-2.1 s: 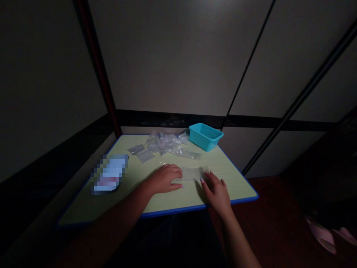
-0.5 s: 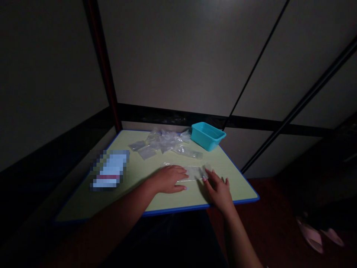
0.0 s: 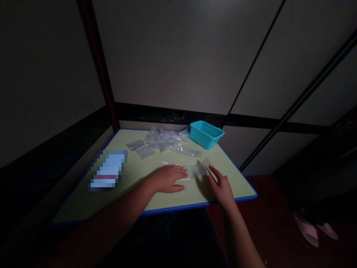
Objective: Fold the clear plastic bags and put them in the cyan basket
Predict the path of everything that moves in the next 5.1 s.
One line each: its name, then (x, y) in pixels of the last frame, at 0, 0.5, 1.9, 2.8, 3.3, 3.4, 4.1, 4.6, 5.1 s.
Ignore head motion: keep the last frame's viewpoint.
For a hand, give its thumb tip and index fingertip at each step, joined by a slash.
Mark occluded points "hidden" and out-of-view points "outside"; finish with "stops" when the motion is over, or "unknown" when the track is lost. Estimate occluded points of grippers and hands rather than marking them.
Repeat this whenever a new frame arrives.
clear plastic bag: (190, 171) (190, 169) (188, 169) (188, 168) (188, 166) (187, 166) (182, 165) (178, 164) (181, 169)
left hand: (184, 189)/(189, 177) (185, 189)/(190, 177) (185, 188)/(189, 177) (185, 188)/(190, 178) (184, 188)/(188, 180) (183, 188)/(188, 179) (181, 189)/(189, 178) (185, 189)/(189, 178) (181, 176)/(186, 170)
right hand: (206, 173)/(207, 166) (205, 169)/(205, 160) (193, 179)/(195, 163) (189, 183)/(192, 163) (184, 185)/(188, 162) (183, 185)/(187, 162) (179, 187)/(182, 164) unknown

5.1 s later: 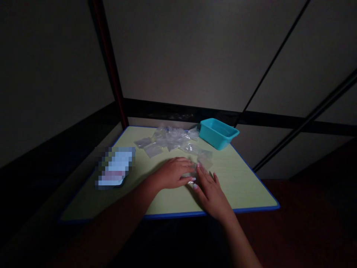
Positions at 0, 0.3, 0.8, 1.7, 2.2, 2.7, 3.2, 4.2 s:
clear plastic bag: (191, 170) (183, 174) (183, 174) (187, 174) (187, 174) (189, 174) (188, 174) (185, 172)
left hand: (191, 178)/(196, 171) (179, 160)/(176, 163) (179, 163)/(176, 167) (185, 160)/(187, 165) (185, 160)/(185, 167) (186, 160)/(186, 167) (185, 158)/(186, 166) (184, 154)/(188, 163)
right hand: (194, 185)/(196, 164) (194, 183)/(196, 164) (194, 183)/(196, 164) (270, 191)/(234, 181) (304, 194)/(262, 191) (221, 169)/(217, 174) (198, 190)/(192, 182) (191, 196)/(190, 174)

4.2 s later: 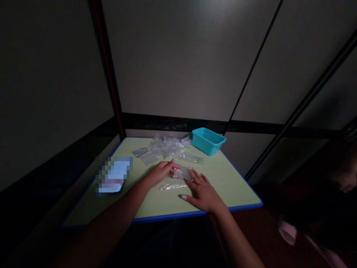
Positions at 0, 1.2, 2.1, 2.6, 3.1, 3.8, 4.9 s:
left hand: (177, 160)/(181, 169) (177, 162)/(175, 169) (174, 183)/(170, 163) (171, 184)/(168, 162) stops

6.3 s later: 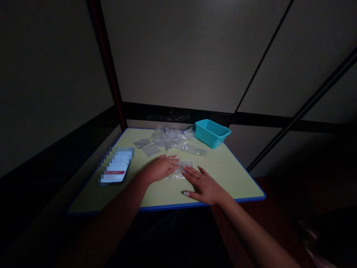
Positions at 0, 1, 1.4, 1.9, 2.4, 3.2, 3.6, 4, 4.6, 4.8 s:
left hand: (175, 170)/(182, 168) (173, 175)/(180, 163) (173, 174)/(175, 159) (170, 153)/(172, 156) (177, 169)/(182, 159) (177, 171)/(181, 162) stops
right hand: (186, 196)/(182, 173) (185, 196)/(181, 174) (186, 194)/(181, 173) (186, 194)/(181, 173) (186, 194)/(181, 173) (189, 186)/(185, 171) (182, 182)/(178, 165) (183, 184)/(178, 169) (190, 186)/(185, 171) (191, 186)/(186, 171)

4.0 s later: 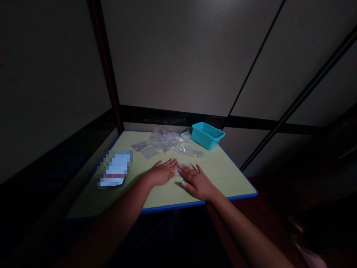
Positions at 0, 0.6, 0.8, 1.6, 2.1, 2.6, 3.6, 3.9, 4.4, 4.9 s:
clear plastic bag: (178, 172) (180, 172) (180, 171) (177, 173) (180, 172) (181, 171) (184, 172) (183, 172) (188, 172) (184, 171)
right hand: (182, 185)/(177, 170) (189, 187)/(184, 173) (190, 187)/(185, 172) (177, 182)/(176, 167) (185, 184)/(185, 168) (190, 187)/(190, 170) (189, 188)/(190, 171) stops

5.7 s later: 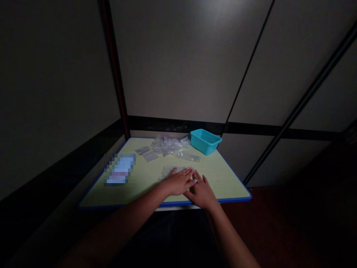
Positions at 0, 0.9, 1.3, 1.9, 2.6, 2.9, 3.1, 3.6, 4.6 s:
left hand: (195, 181)/(195, 170) (185, 176)/(187, 167) (178, 175)/(179, 165) (170, 172)/(171, 162) (190, 182)/(189, 171) (178, 178)/(179, 167) stops

